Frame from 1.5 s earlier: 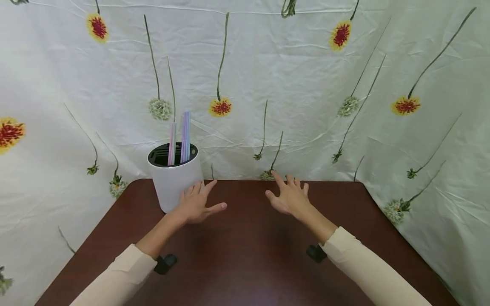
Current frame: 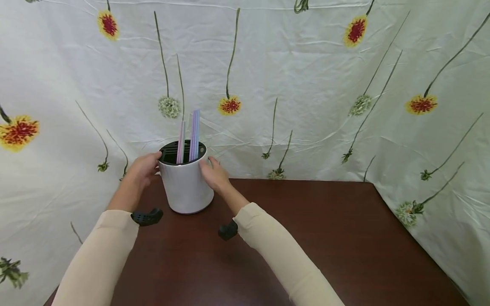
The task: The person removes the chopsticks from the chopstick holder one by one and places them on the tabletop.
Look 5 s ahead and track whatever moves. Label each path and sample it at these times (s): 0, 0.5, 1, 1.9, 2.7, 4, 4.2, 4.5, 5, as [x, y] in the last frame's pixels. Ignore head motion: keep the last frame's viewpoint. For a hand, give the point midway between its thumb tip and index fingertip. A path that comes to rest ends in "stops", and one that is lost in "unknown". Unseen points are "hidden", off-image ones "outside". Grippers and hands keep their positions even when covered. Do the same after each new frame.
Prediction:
white chopstick holder: [186, 178] [191, 180] [225, 186] [260, 202] stops
blue chopstick: hidden hidden hidden hidden hidden [281, 162] [281, 162] [282, 160] [292, 144]
left hand: [152, 152] [157, 155] [193, 162] [230, 174] [232, 168] stops
right hand: [197, 156] [201, 158] [235, 164] [276, 177] [276, 179] [271, 166] [271, 166] [272, 162] [284, 134]

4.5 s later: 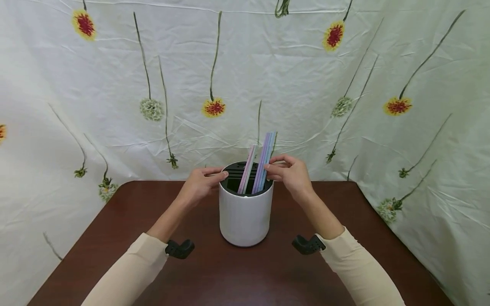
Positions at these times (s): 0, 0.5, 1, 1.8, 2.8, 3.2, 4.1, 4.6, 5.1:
blue chopstick: [266, 162] [275, 145] [308, 136] [364, 197] [378, 235] [378, 236] stops
right hand: [257, 164] [268, 136] [301, 126] [351, 182] [361, 224] [361, 225] [317, 180] [276, 162] [259, 164]

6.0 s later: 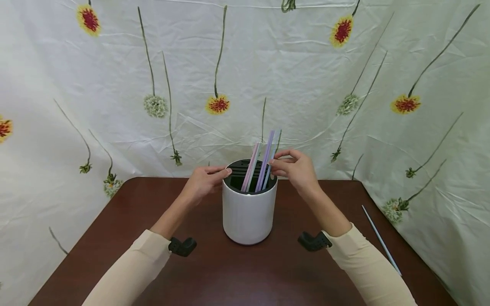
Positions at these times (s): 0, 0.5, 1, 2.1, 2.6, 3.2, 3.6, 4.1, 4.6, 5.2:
blue chopstick: [272, 158] [290, 135] [327, 143] [375, 225] [372, 232] [372, 237] [375, 241] stops
right hand: [262, 159] [283, 127] [321, 131] [362, 207] [361, 219] [360, 220] [332, 190] [280, 162] [257, 164] [260, 158]

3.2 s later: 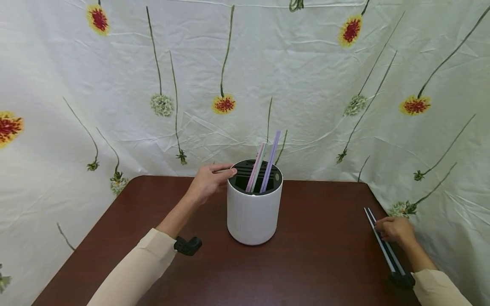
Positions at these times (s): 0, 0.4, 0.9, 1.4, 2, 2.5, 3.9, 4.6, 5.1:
purple chopstick: hidden hidden [272, 162] [272, 162] [275, 159] [317, 136] [375, 237] [372, 241] [371, 241]
right hand: [366, 223] [338, 192] [286, 162] [263, 164] [265, 158] [311, 128] [363, 219] [357, 225] [351, 211]

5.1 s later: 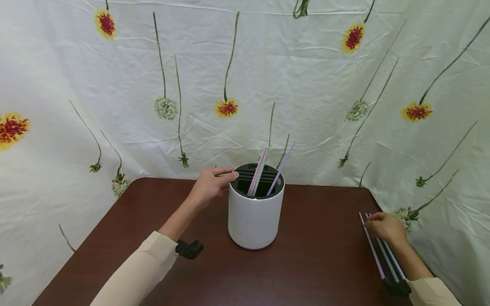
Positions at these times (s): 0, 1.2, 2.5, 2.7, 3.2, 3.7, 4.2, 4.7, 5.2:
purple chopstick: [282, 168] [283, 167] [378, 223] [376, 234] [370, 240] stops
right hand: [353, 216] [277, 162] [364, 202] [361, 213] [354, 221] [351, 225] [342, 205] [278, 173] [249, 176]

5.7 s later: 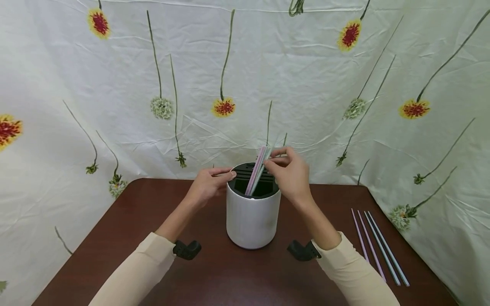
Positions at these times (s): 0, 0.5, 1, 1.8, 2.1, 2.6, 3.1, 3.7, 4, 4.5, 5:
pale green chopstick: [266, 164] [321, 146] [365, 186] [359, 234] [357, 238] [356, 242] [352, 233] [352, 233] [352, 233] [352, 233] hidden
pale green chopstick: hidden hidden hidden hidden hidden hidden hidden [257, 172] [257, 172] [258, 171] [283, 146]
right hand: [259, 158] [321, 128] [357, 167] [345, 212] [343, 216] [341, 221] [317, 192] [256, 170] [250, 173] [250, 169] [278, 135]

